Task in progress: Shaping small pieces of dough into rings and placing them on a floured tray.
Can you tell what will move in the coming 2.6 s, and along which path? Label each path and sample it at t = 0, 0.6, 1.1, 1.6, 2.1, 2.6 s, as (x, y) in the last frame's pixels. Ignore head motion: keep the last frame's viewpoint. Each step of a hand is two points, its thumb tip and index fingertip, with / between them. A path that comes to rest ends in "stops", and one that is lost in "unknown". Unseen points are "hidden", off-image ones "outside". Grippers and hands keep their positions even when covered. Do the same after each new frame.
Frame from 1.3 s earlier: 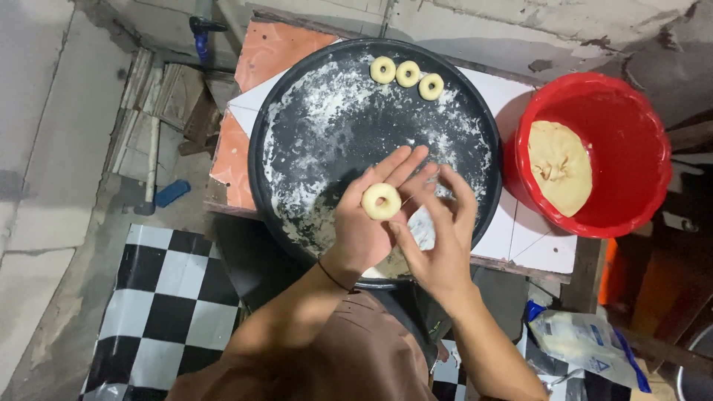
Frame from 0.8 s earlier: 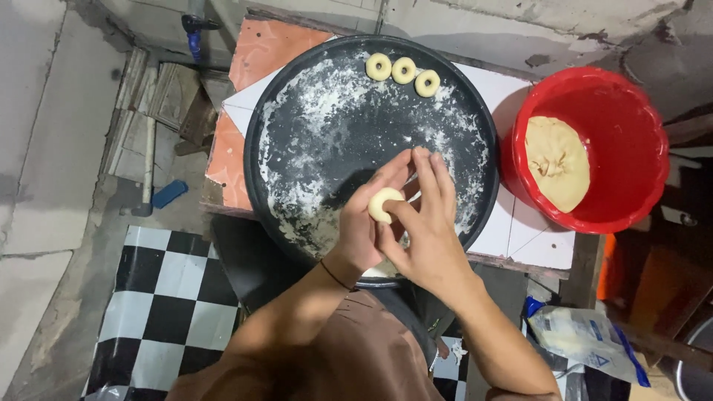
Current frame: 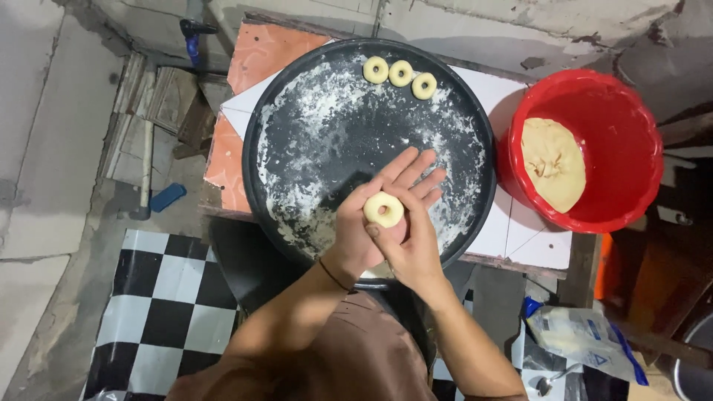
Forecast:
left hand: (379, 176)/(413, 148) (374, 175)/(403, 148) (374, 168)/(402, 137) (369, 164)/(394, 134) (374, 169)/(411, 162) (384, 179)/(409, 178)
right hand: (362, 224)/(387, 180) (371, 222)/(382, 207) (379, 228)/(406, 177) (378, 221)/(398, 191) (388, 222)/(383, 204) (382, 224)/(383, 208)

